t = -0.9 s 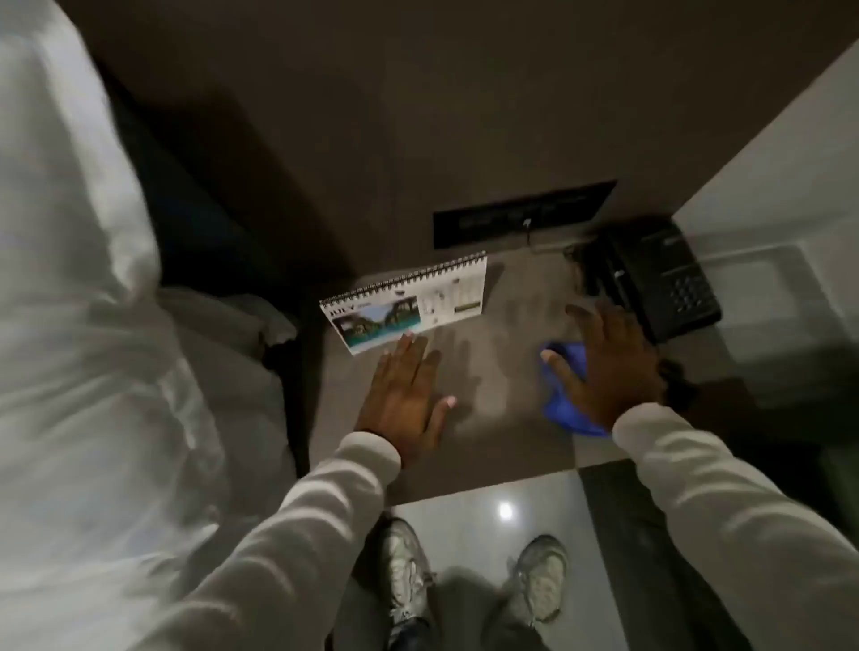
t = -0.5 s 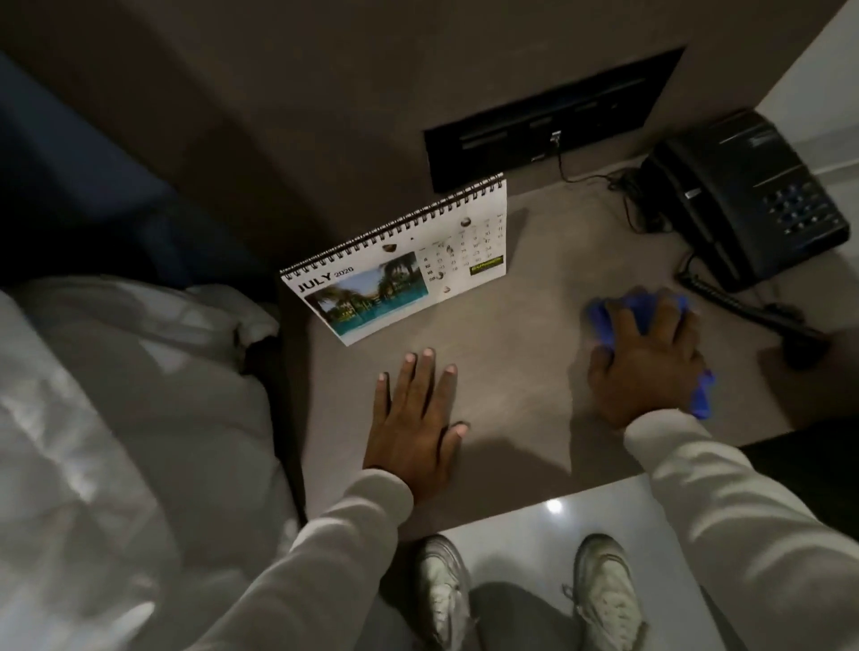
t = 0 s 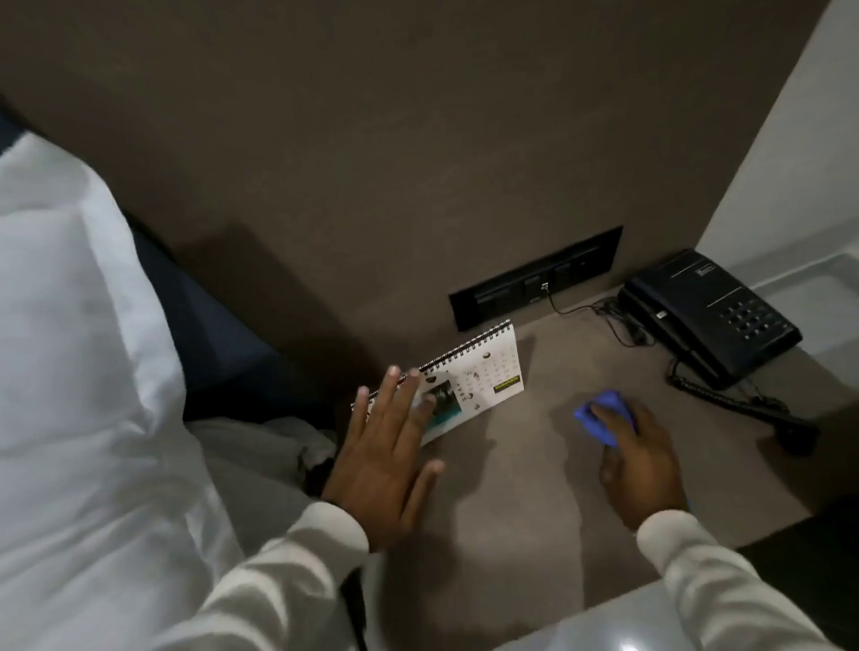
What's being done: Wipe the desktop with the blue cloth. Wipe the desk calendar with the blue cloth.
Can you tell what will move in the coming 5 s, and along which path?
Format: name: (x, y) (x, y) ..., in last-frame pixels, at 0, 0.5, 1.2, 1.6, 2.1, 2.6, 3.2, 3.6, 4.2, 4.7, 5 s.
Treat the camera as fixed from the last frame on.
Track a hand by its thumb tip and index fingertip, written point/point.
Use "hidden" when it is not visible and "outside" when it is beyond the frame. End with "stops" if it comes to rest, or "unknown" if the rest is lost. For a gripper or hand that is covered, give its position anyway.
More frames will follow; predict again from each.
blue cloth: (607, 419) (465, 423) (452, 405) (468, 396) (484, 382) (479, 375) (458, 393) (466, 380) (468, 389) (474, 386) (445, 415)
spiral-bound desk calendar: (450, 389) (436, 401) (437, 399) (439, 398) (438, 401) (439, 400) (439, 398) stops
left hand: (440, 458)/(430, 398) (408, 428)/(429, 346) (412, 436)/(432, 349) (414, 435)/(435, 347) stops
right hand: (619, 460)/(599, 411) (470, 436)/(459, 398) (451, 405)/(450, 373) (467, 406)/(465, 374) (476, 389)/(487, 351) (473, 384)/(489, 343) (449, 409)/(461, 368) (463, 387)/(478, 348) (458, 395)/(481, 357) (469, 394)/(490, 353) (428, 425)/(457, 385)

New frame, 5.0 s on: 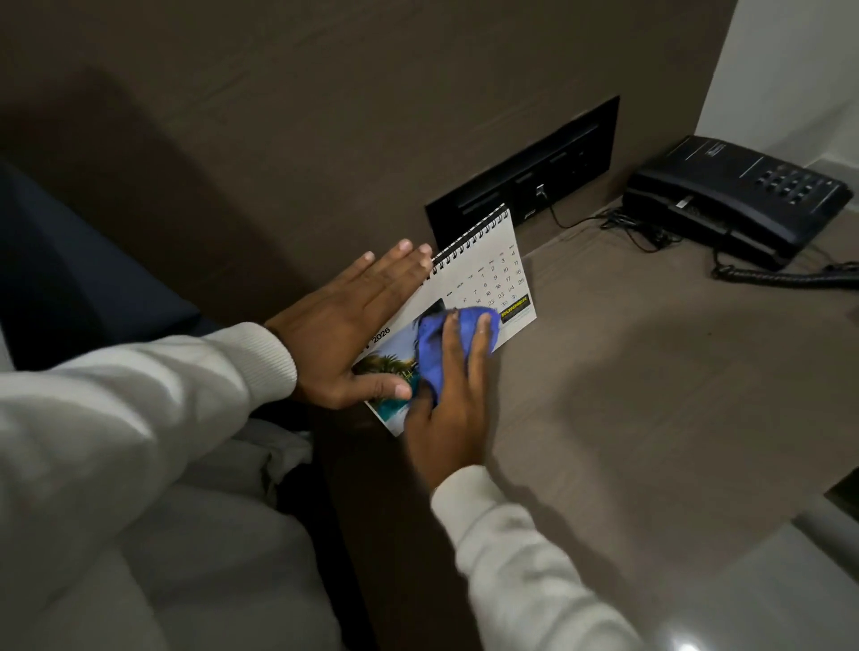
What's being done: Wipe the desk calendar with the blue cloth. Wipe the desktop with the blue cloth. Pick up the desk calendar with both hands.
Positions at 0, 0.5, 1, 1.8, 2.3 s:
blue cloth: (451, 345) (419, 456) (735, 314) (731, 378) (731, 378)
spiral-bound desk calendar: (443, 319) (450, 320) (476, 268) (439, 290) (413, 280)
left hand: (414, 384)/(426, 260) (415, 372)/(425, 261) (497, 319)/(466, 231) (310, 326)/(359, 317) (274, 303)/(331, 305)
right hand: (428, 383)/(458, 313) (448, 481)/(407, 417) (718, 371)/(678, 307) (510, 232)/(507, 214) (519, 250)/(512, 186)

